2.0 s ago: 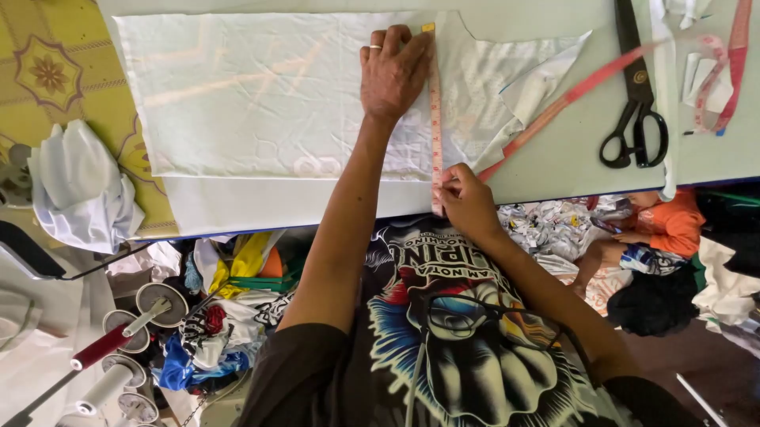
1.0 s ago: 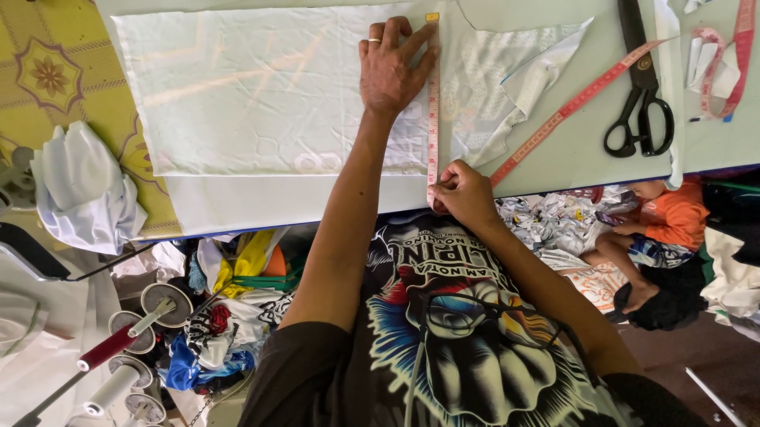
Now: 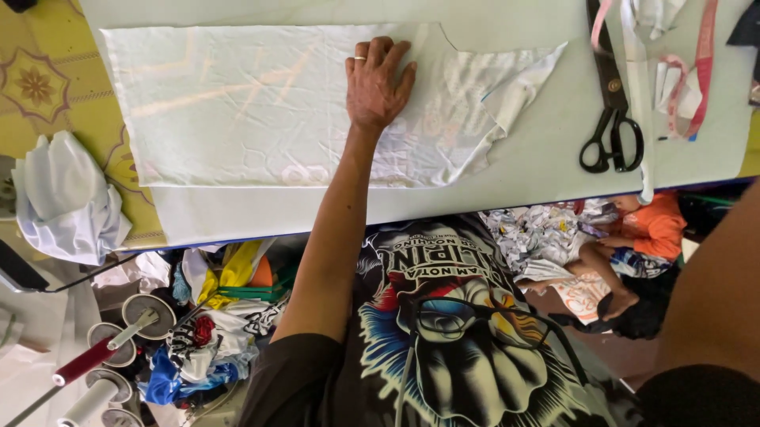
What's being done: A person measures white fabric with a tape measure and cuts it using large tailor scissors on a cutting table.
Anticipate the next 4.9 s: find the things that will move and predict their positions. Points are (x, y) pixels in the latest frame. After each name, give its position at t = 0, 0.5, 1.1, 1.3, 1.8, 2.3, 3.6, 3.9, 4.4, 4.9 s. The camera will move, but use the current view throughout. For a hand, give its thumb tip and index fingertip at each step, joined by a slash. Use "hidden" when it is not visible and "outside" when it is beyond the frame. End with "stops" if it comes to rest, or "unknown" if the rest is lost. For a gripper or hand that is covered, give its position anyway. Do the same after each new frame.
pink tape measure: (701, 59) (650, 28) stops
large black tailor scissors: (613, 97) (609, 94) (600, 67) (573, 53) (515, 32) (506, 31) (449, 25) (448, 32) (421, 29) (393, 27)
white fabric panel: (306, 107) (311, 107) (312, 124) (310, 121) (316, 123) stops
left hand: (413, 66)/(405, 45) (325, 71)/(310, 52) (327, 82)/(300, 59) (327, 83)/(300, 60) (326, 84)/(300, 61) (326, 85)/(300, 62) stops
right hand: (720, 69)/(711, 57) (591, 145)/(622, 116) (619, 128)/(640, 95) (612, 101)/(616, 70) (568, 77)/(569, 32) (550, 77)/(558, 30) (487, 69)/(525, 28) (496, 71)/(526, 27) (467, 69)/(499, 28) (433, 67)/(465, 24)

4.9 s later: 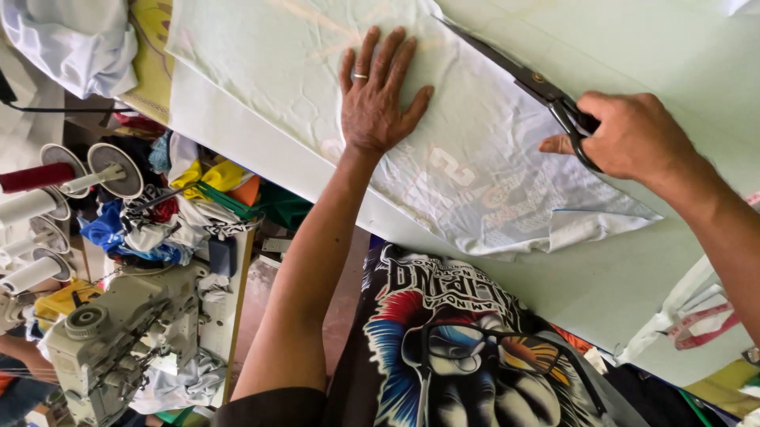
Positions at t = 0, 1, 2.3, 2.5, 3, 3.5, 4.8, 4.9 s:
large black tailor scissors: (537, 85) (476, 45) (429, 3) outside outside outside hidden hidden
left hand: (429, 87)/(412, 39) outside outside outside outside outside outside outside
right hand: (541, 151)/(604, 134) (476, 111)/(535, 90) (434, 77)/(494, 60) (420, 67)/(485, 47) (400, 50)/(465, 30) (384, 31)/(444, 5) unknown

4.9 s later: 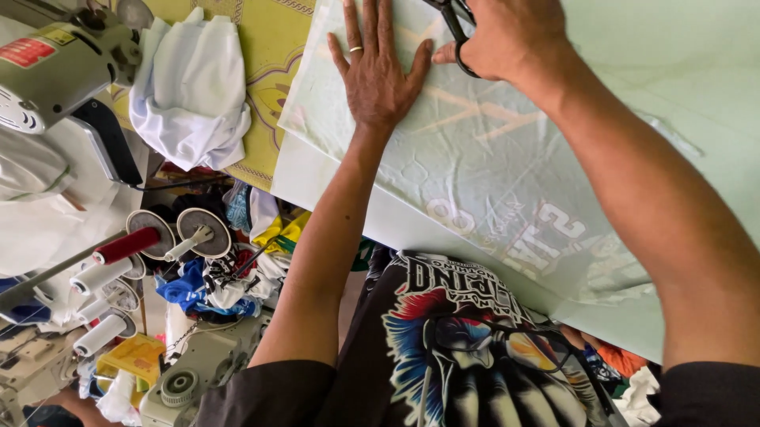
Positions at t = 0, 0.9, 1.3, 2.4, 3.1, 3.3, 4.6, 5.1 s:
large black tailor scissors: hidden (755, 302) outside (730, 290) outside outside outside (741, 292)
white fabric panel: (489, 152) (459, 128) (511, 164) (485, 172) (518, 212) (493, 170) stops
left hand: (429, 42)/outside (557, 132)/(554, 96) (678, 357)/(724, 349) (572, 310)/(555, 302) (732, 308)/(736, 301) (731, 309)/(742, 309) (727, 311)/(747, 315) (732, 317)/(749, 319)

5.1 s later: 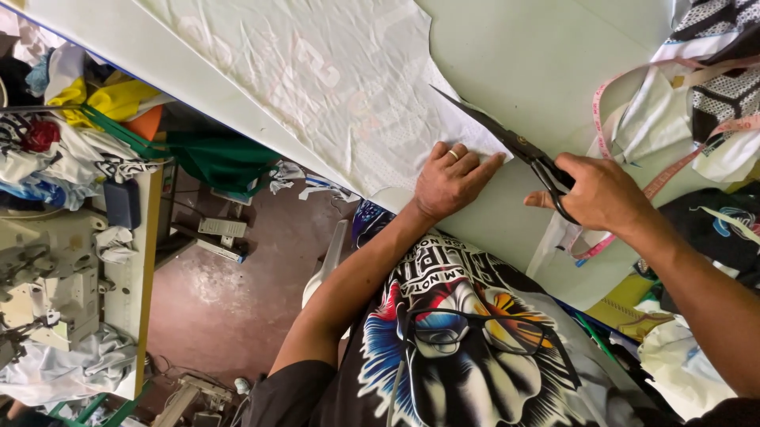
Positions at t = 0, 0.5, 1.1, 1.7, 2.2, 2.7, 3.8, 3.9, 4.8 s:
pink tape measure: (659, 176) (659, 176) (659, 176) (659, 176) (659, 176) (659, 176) (659, 176) (666, 155) (642, 171)
large black tailor scissors: (513, 142) (498, 137) (471, 125) (432, 108) (411, 98) (407, 96) (566, 187) stops
left hand: (490, 156)/(501, 154) (492, 163)/(494, 153) (402, 37)/outside (399, 40)/outside (396, 39)/outside (394, 40)/outside outside outside outside
right hand: (527, 202)/(575, 186) (503, 193)/(549, 187) (459, 183)/(505, 187) (410, 172)/(448, 188) (383, 149)/(419, 176) (377, 139)/(411, 169) (611, 144)/(612, 135) (646, 141)/(640, 135) outside

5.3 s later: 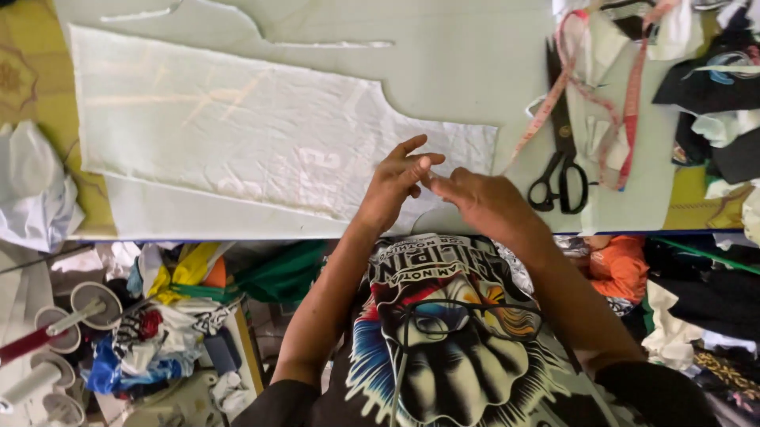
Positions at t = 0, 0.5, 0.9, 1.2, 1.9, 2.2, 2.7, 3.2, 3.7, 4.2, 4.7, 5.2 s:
pink tape measure: (570, 83) (543, 84) (542, 89) (540, 93) (548, 86) (546, 80) (592, 82) (601, 81) stops
large black tailor scissors: (562, 136) (562, 136) (562, 136) (562, 136) (562, 136) (562, 136) (562, 136) (562, 133) (543, 154) (497, 138) (465, 133) (461, 143)
left hand: (429, 159)/(424, 142) (396, 145)/(384, 117) (388, 124)/(380, 112) (384, 127)/(381, 110) (377, 125)/(380, 110) (375, 126)/(380, 110) (379, 128)/(375, 105) (376, 132)/(371, 109) (371, 117)/(359, 89) stops
right hand: (455, 197)/(429, 180) (436, 184)/(438, 168) (421, 173)/(422, 164) (422, 175)/(420, 165) (507, 136)/(506, 124) (506, 135)/(506, 125) (537, 113)/(530, 109) (532, 171)/(550, 153) (555, 211)/(572, 183) (526, 184)/(538, 143) (499, 173)/(508, 138) (481, 192)/(512, 173)

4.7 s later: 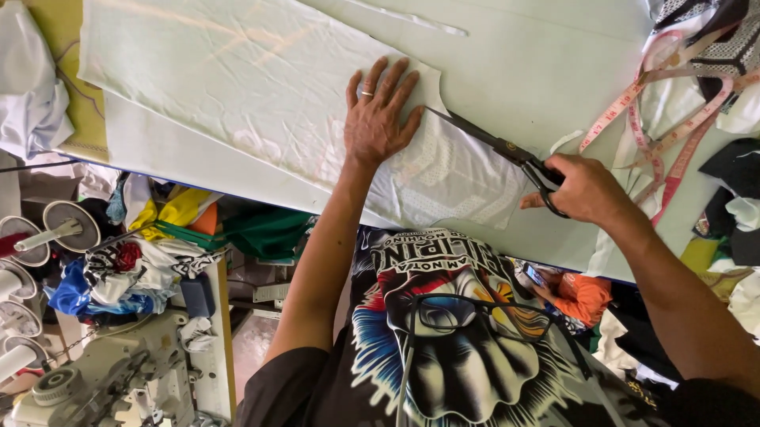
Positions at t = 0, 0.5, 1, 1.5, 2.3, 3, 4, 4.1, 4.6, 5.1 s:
pink tape measure: (655, 125) (655, 125) (655, 125) (655, 125) (655, 125) (655, 125) (662, 139) (641, 142) (607, 115) (614, 110)
large black tailor scissors: (508, 151) (503, 160) (481, 158) (469, 160) (446, 142) (608, 169) (606, 194) stops
left hand: (423, 108)/(414, 72) (423, 109)/(413, 74) (424, 109)/(413, 75) (421, 110)/(410, 77) (419, 109)/(409, 79) (419, 110)/(410, 68) (418, 117)/(414, 83) (417, 117)/(417, 88) (414, 121)/(423, 97) (409, 118)/(428, 94)
right hand: (531, 201)/(547, 165) (507, 214)/(542, 202) (475, 212)/(516, 202) (456, 211)/(493, 213) (425, 193)/(459, 196) (558, 209)/(597, 195) (595, 101)/(589, 98) (476, 125)/(476, 119) (426, 127)/(431, 125) (509, 164)/(511, 152)

